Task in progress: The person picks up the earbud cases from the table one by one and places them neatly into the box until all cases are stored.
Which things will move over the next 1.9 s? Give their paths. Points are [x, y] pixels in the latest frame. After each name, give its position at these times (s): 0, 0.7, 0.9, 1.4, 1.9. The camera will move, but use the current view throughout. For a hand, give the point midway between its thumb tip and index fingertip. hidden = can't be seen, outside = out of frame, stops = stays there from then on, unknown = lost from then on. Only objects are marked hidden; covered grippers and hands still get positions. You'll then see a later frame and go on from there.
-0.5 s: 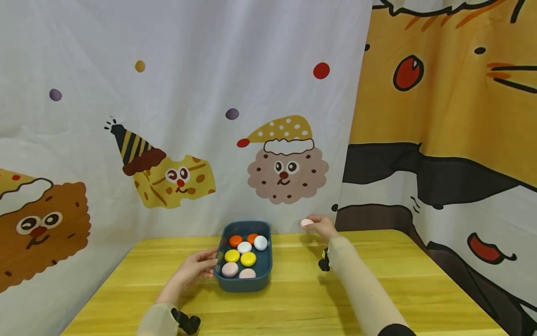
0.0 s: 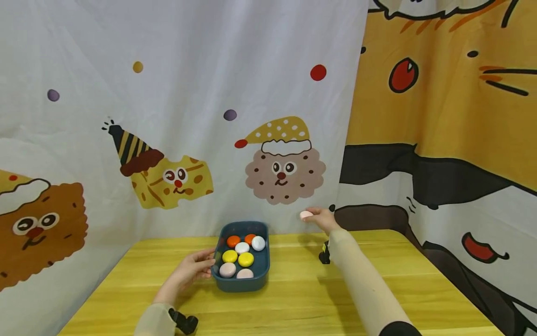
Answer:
pale pink round earbud case: [306, 215] [303, 208] [299, 211] [288, 215] [275, 225]
right hand: [307, 215] [303, 209] [299, 210] [288, 216] [274, 226]

